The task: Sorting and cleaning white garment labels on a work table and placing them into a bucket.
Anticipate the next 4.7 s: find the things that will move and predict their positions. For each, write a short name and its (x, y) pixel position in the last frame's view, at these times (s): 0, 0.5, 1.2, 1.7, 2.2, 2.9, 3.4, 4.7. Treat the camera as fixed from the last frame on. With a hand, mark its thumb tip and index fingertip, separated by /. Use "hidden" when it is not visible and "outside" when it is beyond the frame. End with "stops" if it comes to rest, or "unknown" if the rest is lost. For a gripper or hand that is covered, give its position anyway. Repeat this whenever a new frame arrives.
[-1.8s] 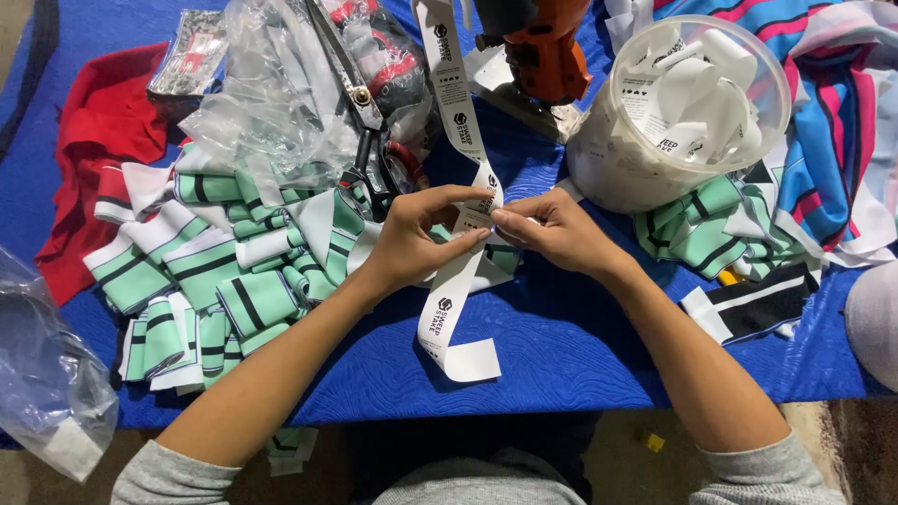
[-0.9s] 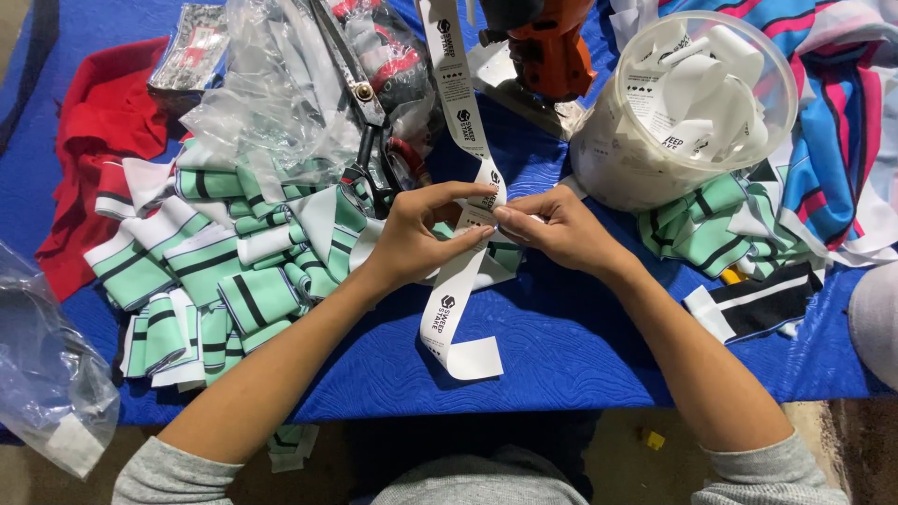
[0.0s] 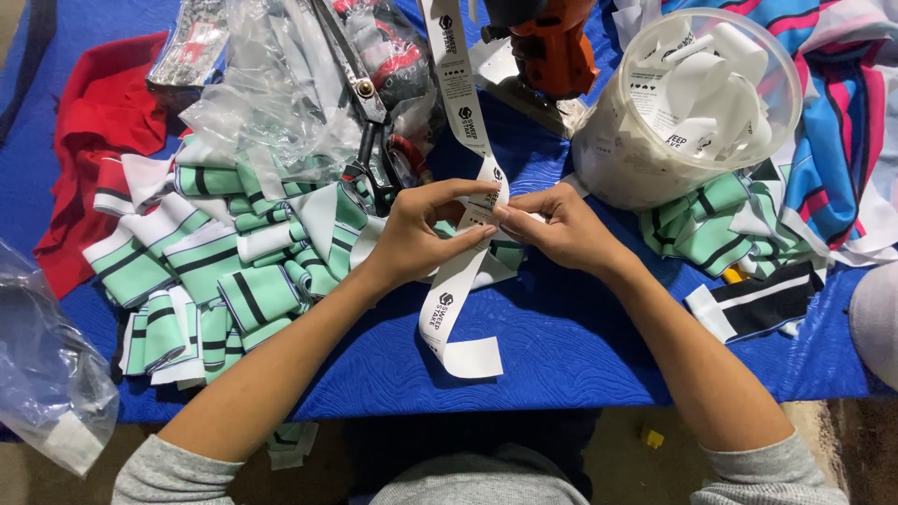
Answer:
long white printed label strip: (471, 133) (453, 82) (460, 94) (460, 94) (460, 94) (515, 105) (506, 101) (478, 113)
thread snips wrapped in white cloth: (533, 217) (518, 222) (546, 167) (521, 219) (702, 120) (657, 60) (714, 39) (511, 203)
cut white garment label: hidden (445, 273) (482, 222) (471, 213) (667, 62) (690, 50) (656, 69) (656, 69)
left hand: (492, 230)/(499, 183) (462, 187)/(445, 137) (482, 209)/(468, 140) (467, 184)/(457, 161) (497, 238)/(498, 205) (505, 227)/(507, 223) (501, 226)/(504, 222) (480, 220)/(480, 178)
right hand: (498, 214)/(494, 239) (487, 223)/(482, 225) (526, 167)/(511, 155) (500, 211)/(485, 207) (679, 88)/(664, 69) (644, 74)/(678, 110) (711, 57)/(735, 110) (491, 215)/(500, 210)

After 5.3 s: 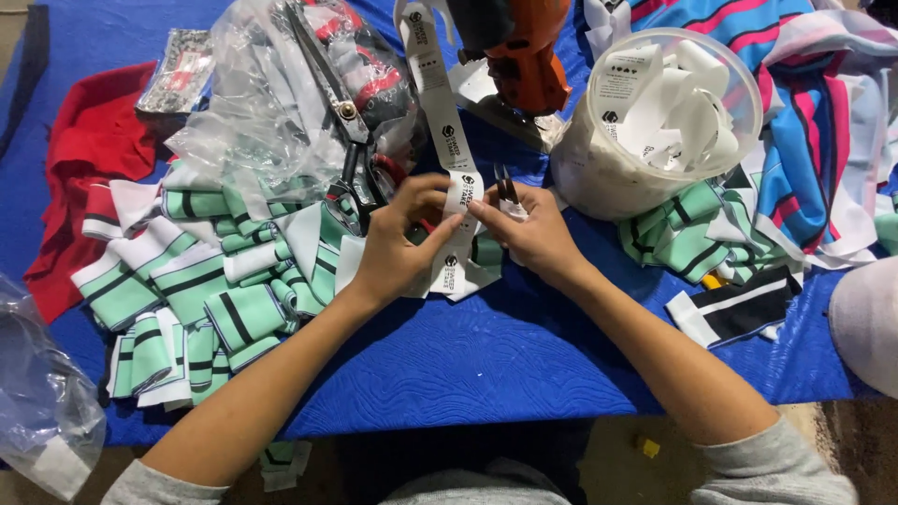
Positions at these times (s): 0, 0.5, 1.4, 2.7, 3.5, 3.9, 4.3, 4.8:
thread snips wrapped in white cloth: (509, 199) (513, 225) (490, 220) (482, 235) hidden hidden hidden hidden
left hand: (464, 221)/(457, 180) (452, 215)/(458, 188) (460, 225)/(464, 192) (473, 247)/(481, 215) (475, 247)/(481, 213) stops
right hand: (471, 205)/(480, 212) (502, 207)/(474, 206) (498, 225)/(474, 226) (490, 237)/(474, 249) (484, 238)/(486, 267) (483, 237)/(492, 269) (478, 236)/(499, 272) (478, 232)/(504, 267)

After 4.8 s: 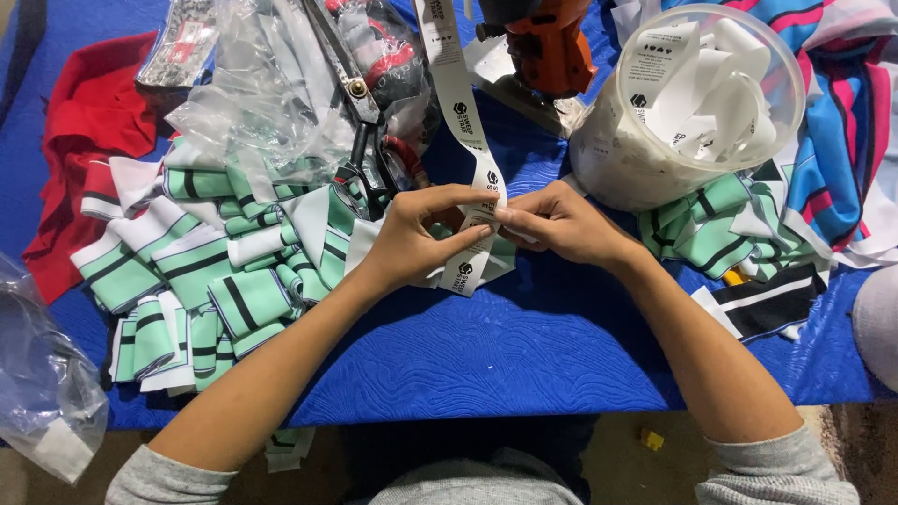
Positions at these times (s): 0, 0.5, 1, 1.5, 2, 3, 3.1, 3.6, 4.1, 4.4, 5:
long white printed label strip: (466, 126) (465, 126) (465, 126) (469, 125) (469, 122) (445, 89) (444, 84) (447, 86) (454, 105) (472, 132) (462, 136)
thread snips wrapped in white cloth: hidden hidden hidden hidden hidden (487, 196) (489, 188) (517, 197) stops
short cut white garment label: hidden hidden hidden hidden hidden (458, 229) (458, 227) (461, 222) (697, 50) (678, 121) (678, 121)
left hand: (490, 232)/(500, 195) (486, 235)/(498, 194) (487, 240)/(497, 197) (491, 243)/(501, 197) (490, 242)/(500, 197) (469, 211)/(467, 156) (468, 208)/(465, 151) (472, 209)/(467, 154) (481, 213)/(481, 170) (508, 279)/(523, 234) (463, 193)/(470, 200)
right hand: (494, 220)/(520, 257) (492, 222)/(516, 259) (487, 222)/(519, 259) (490, 223)/(526, 258) (491, 221)/(514, 256) (506, 191)/(485, 188) (492, 195)/(490, 178) (472, 229)/(487, 216) (679, 90)/(682, 62) (629, 113)/(652, 131) (505, 236)/(500, 207)

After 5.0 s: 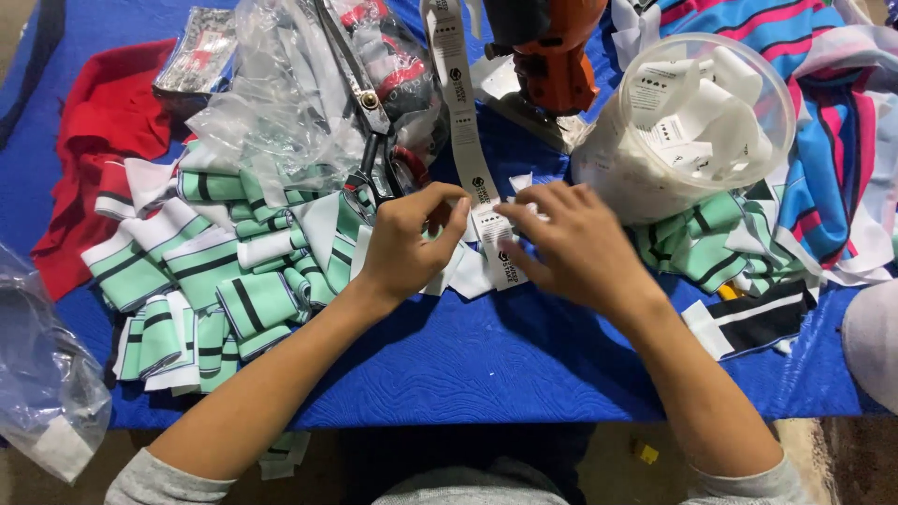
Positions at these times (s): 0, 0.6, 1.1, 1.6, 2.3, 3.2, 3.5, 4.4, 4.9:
long white printed label strip: (467, 146) (465, 125) (458, 149) (461, 144) (461, 157) (459, 183) (453, 186) (478, 190) (478, 189)
thread snips wrapped in white cloth: (528, 201) (528, 201) (528, 201) (528, 201) (528, 201) (524, 218) (520, 237) (491, 250) (489, 248)
left hand: (468, 200)/(474, 206) (477, 212)/(468, 188) (459, 193)/(450, 149) (466, 202)/(445, 148) (477, 222)/(474, 186) (468, 258)/(481, 226) (468, 251)/(459, 217) (478, 274)/(488, 232) (479, 274)/(489, 231)
right hand: (506, 242)/(502, 214) (500, 221)/(494, 212) (474, 276)/(463, 202) (524, 224)/(517, 235) (489, 246)/(493, 247) (538, 212)/(515, 229) (529, 242)/(502, 240) (512, 264)/(488, 256) (506, 265)/(483, 259)

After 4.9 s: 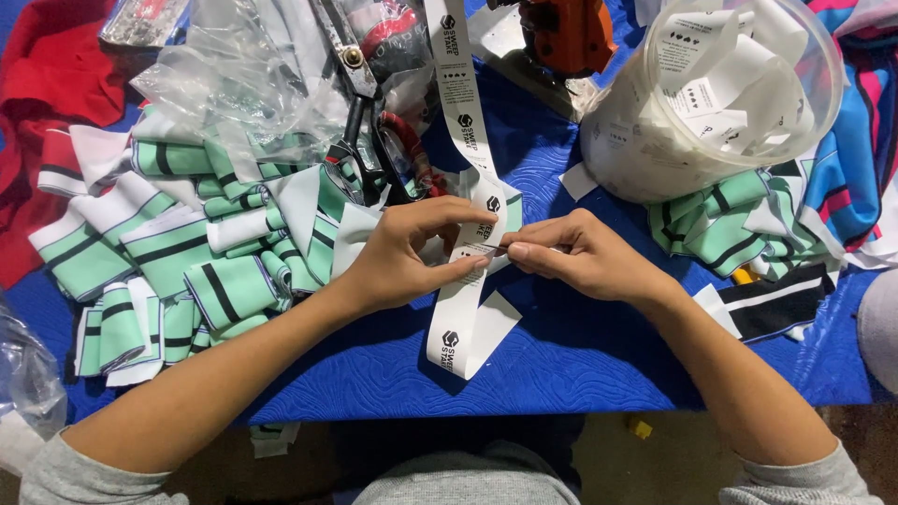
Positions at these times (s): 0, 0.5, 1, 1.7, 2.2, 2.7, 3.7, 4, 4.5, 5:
right hand: (511, 251)/(485, 243) (511, 252)/(486, 246) (511, 249)/(487, 245) (507, 249)/(484, 245) (505, 247)/(485, 250) (506, 246)/(484, 250) (505, 249)/(485, 261) (502, 247)/(481, 257) (500, 248)/(485, 268) (497, 251)/(489, 277)

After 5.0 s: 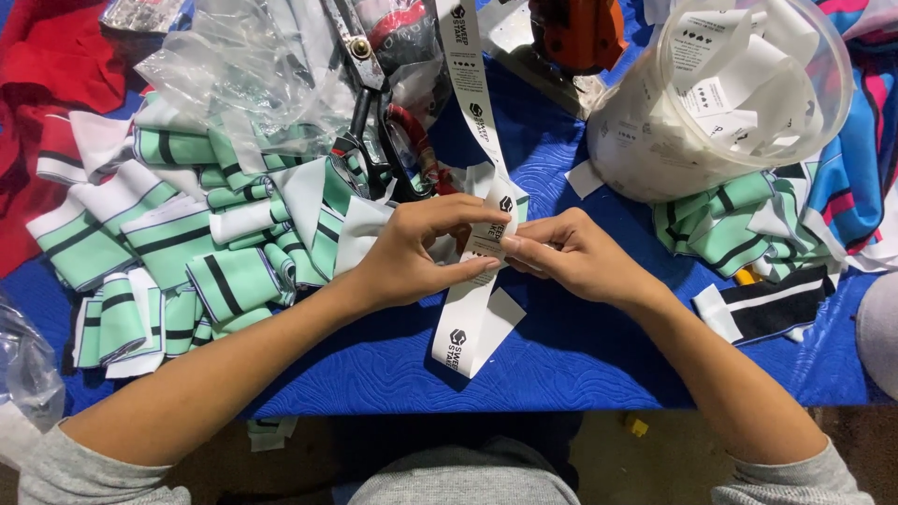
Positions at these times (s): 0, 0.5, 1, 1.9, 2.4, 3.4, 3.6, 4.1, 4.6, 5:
long white printed label strip: (494, 160) (494, 160) (495, 160) (495, 161) (497, 162) (464, 81) (474, 76) stops
long cut white garment label: hidden hidden hidden hidden hidden (477, 266) (558, 172) (515, 192) (496, 221) (495, 220)
left hand: (490, 261)/(506, 215) (493, 261)/(508, 217) (493, 261)/(508, 216) (494, 263)/(508, 217) (493, 264)/(509, 218) (474, 211)/(475, 161) (500, 243)/(504, 219) (503, 254)/(505, 215) (488, 227)/(487, 216) (480, 218)/(462, 164)
right hand: (504, 247)/(495, 273) (502, 248)/(493, 271) (504, 250)/(492, 268) (502, 250)/(499, 275) (501, 249)/(497, 275) (500, 242)/(487, 236) (577, 182)/(598, 137) (520, 247)/(523, 181) (503, 238)/(509, 232) (496, 247)/(501, 237)

